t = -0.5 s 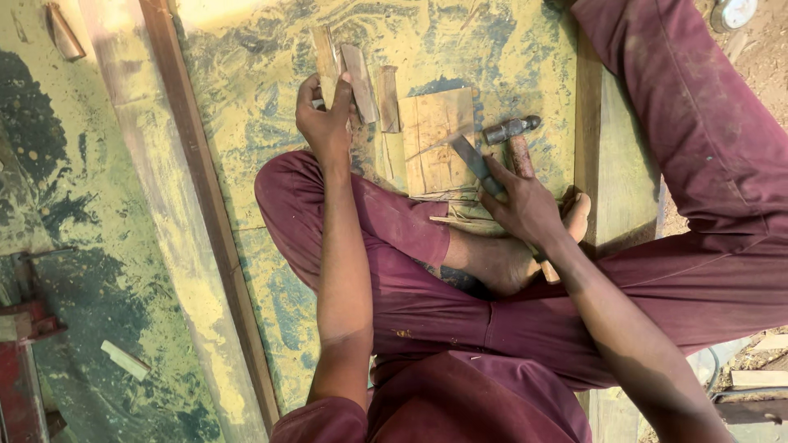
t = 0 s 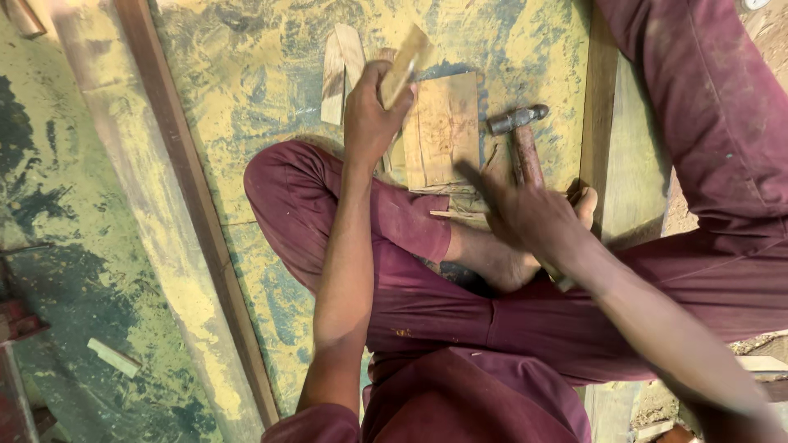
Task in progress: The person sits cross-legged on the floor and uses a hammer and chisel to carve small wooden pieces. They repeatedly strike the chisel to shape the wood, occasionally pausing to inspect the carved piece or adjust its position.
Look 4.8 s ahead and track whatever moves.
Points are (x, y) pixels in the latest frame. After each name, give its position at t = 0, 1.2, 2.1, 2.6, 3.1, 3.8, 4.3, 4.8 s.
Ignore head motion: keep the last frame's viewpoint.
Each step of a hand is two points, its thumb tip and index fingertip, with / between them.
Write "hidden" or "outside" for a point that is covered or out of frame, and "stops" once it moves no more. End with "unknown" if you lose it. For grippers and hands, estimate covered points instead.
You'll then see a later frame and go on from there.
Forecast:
pale flat wooden strip: (404, 66) (440, 73) (439, 116) (448, 134) (458, 137) (451, 148) (454, 139) (464, 152)
wooden-handled chisel: (515, 225) (534, 234) (540, 227) (541, 221) (554, 186) (390, 51) (416, 90) (387, 81)
left hand: (414, 91)/(396, 75) (429, 74)/(454, 63) (428, 145)/(416, 96) (427, 143)/(438, 117) (446, 162)/(453, 100) (430, 51)/(422, 33) (450, 79)/(423, 71) (395, 27)/(401, 45)
right hand: (499, 212)/(485, 168) (528, 253)/(528, 194) (533, 243)/(540, 192) (547, 254)/(544, 193) (580, 199)/(537, 172) (446, 167)/(459, 130) (409, 184)/(473, 130) (475, 180)/(442, 125)

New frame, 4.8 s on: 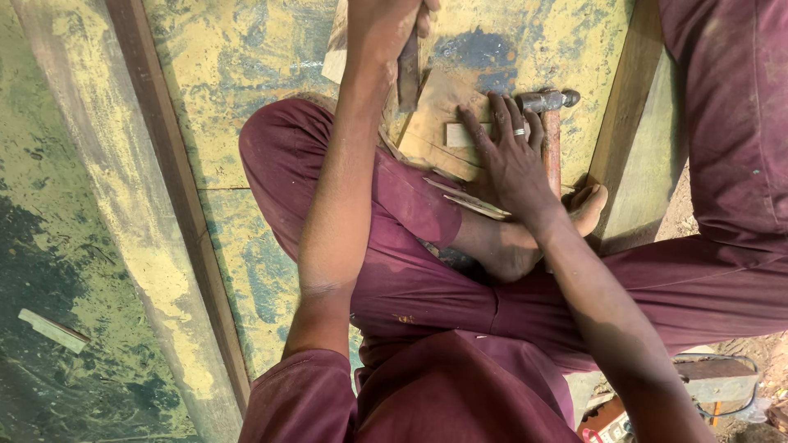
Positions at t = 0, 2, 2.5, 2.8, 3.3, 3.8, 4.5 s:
pale flat wooden strip: (478, 134) (478, 122) (475, 124) (495, 132) stops
wooden-handled chisel: (408, 43) (524, 63) (512, 69) (520, 75) (513, 86) (515, 84) (504, 93)
ball-peen hammer: (552, 150) (552, 150) (552, 150) (546, 160) (710, 190) (767, 284) (599, 185)
square wooden board: (451, 122) (460, 145) stops
left hand: outside/(430, 2) (556, 96)/(561, 50) (546, 92)/(556, 63) (544, 109)/(553, 75) (544, 120)/(551, 82) (545, 120)/(543, 100) (522, 128)/(537, 98)
right hand: (481, 163)/(460, 102) (462, 113)/(468, 94) (484, 108)/(483, 99) (550, 114)/(544, 131) (633, 172)/(662, 137) (595, 180)/(622, 149) (597, 194)/(627, 152)

